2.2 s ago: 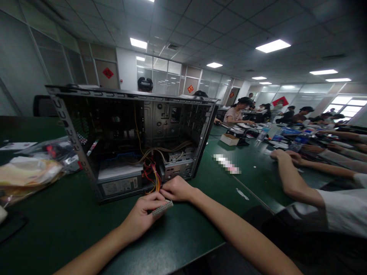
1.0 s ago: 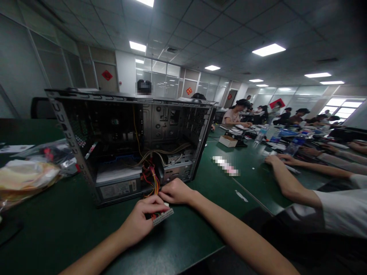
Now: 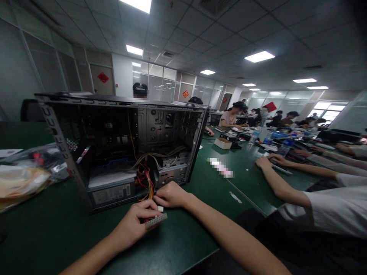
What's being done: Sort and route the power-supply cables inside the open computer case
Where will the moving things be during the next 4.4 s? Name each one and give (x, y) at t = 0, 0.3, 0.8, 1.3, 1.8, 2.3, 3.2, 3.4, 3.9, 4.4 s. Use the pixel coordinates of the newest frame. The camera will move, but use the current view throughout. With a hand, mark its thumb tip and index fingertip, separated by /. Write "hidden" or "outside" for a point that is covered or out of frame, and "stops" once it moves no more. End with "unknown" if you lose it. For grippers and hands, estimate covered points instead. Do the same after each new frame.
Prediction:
multicolored power cable bundle with white 24-pin connector: (155, 219) (151, 207) (155, 217) (156, 237) (140, 202) (134, 197) (136, 199) (135, 201) (129, 202) (125, 195)
left hand: (163, 220)/(163, 228) (160, 214)/(162, 218) (159, 219)/(164, 225) (164, 237)/(172, 230) (152, 203)/(150, 213) (144, 198)/(146, 197) (143, 205)/(146, 201) (142, 205)/(144, 202) (143, 205)/(145, 209) (131, 200)/(140, 204)
right hand: (154, 199)/(162, 201) (154, 200)/(162, 201) (154, 200)/(162, 201) (154, 200)/(161, 201) (153, 206)/(145, 200) (143, 209)/(142, 206) (148, 205)/(149, 207) (146, 210)/(144, 209) (151, 208)/(151, 208) unknown

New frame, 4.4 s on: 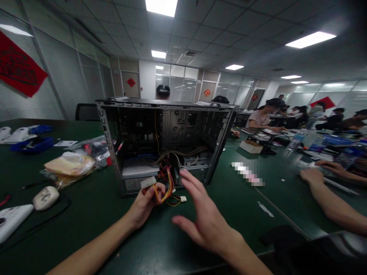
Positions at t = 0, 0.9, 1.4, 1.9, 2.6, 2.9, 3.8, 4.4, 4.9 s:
multicolored power cable bundle with white 24-pin connector: (151, 185) (135, 146) (136, 143) (135, 144) (132, 144) (131, 145) (138, 166) (152, 187) (172, 211)
left hand: (156, 190)/(164, 195) (165, 196)/(165, 201) (167, 199)/(166, 208) (167, 202)/(166, 209) (165, 202)/(165, 207) (155, 192)/(160, 179) (143, 176)/(150, 179) (157, 197)/(159, 203) (173, 211)/(176, 214)

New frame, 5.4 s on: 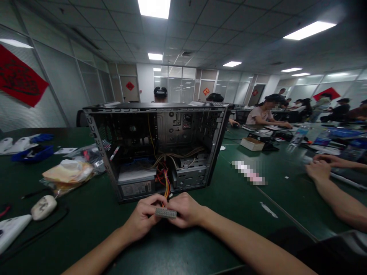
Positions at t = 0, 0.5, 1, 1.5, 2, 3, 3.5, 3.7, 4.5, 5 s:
multicolored power cable bundle with white 24-pin connector: (166, 212) (167, 213) (168, 216) (169, 212) (169, 205) (168, 200) (167, 198) (165, 204) (166, 200) (164, 205)
left hand: (162, 216)/(170, 222) (162, 218)/(172, 220) (164, 221)/(171, 222) (163, 217)/(168, 225) (161, 213)/(169, 214) (164, 207)/(166, 208) (162, 205)/(165, 206) (163, 209)/(167, 210) stops
right hand: (168, 217)/(168, 217) (167, 217)/(168, 217) (166, 219)/(169, 218) (167, 223)/(170, 219) (166, 216)/(170, 217) (169, 209)/(166, 209) (170, 207)/(171, 209) (169, 211)/(167, 211) stops

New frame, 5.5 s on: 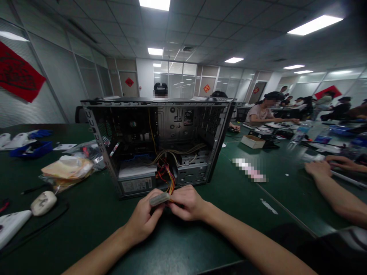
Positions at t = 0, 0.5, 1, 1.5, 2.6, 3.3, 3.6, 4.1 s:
multicolored power cable bundle with white 24-pin connector: (160, 199) (158, 200) (155, 200) (154, 203) (151, 201) (153, 205) (149, 210) (151, 204)
left hand: (162, 205)/(167, 205) (163, 204)/(166, 205) (162, 204)/(164, 205) (164, 207)/(166, 207) (164, 204)/(164, 205) (166, 211)/(167, 216) (157, 216)/(169, 197) (162, 210)/(168, 188)
right hand: (170, 206)/(168, 207) (169, 206)/(166, 206) (169, 207)/(165, 204) (170, 206)/(166, 206) (170, 205)/(166, 205) (168, 212)/(165, 209) (166, 215)/(161, 205) (161, 215)/(159, 207)

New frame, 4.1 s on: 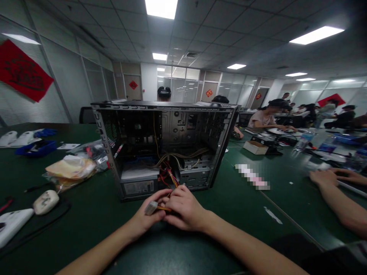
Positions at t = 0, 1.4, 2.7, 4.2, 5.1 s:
multicolored power cable bundle with white 24-pin connector: (154, 207) (138, 146) (149, 156) (169, 228) (184, 203)
left hand: (165, 214)/(170, 191) (168, 208)/(170, 209) (137, 160)/(154, 163) (180, 218)/(178, 216) (178, 215)/(183, 213)
right hand: (164, 219)/(162, 210) (138, 147)/(142, 148) (182, 202)/(184, 202) (182, 198)/(181, 201) (176, 211)/(176, 209)

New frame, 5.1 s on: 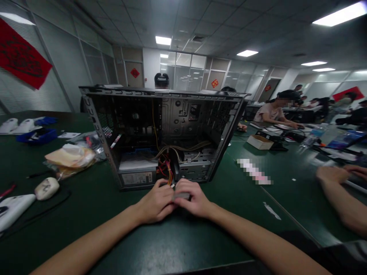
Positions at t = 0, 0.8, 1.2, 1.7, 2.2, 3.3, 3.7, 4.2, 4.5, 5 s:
multicolored power cable bundle with white 24-pin connector: (181, 196) (174, 187) (176, 186) (175, 185) (175, 185) (172, 180) (171, 184) stops
left hand: (175, 206)/(180, 204) (170, 190)/(171, 193) (172, 191)/(174, 192) (172, 191)/(174, 194) (172, 189)/(174, 194) (171, 187)/(176, 188) (169, 191)/(176, 189) (172, 192)/(173, 196) (172, 191)/(177, 187) (171, 190)/(174, 190)
right hand: (172, 203)/(172, 200) (176, 185)/(172, 191) (177, 183)/(175, 190) (177, 184)/(174, 189) (177, 183)/(174, 188) (176, 186)/(179, 190) (174, 189)/(177, 193) stops

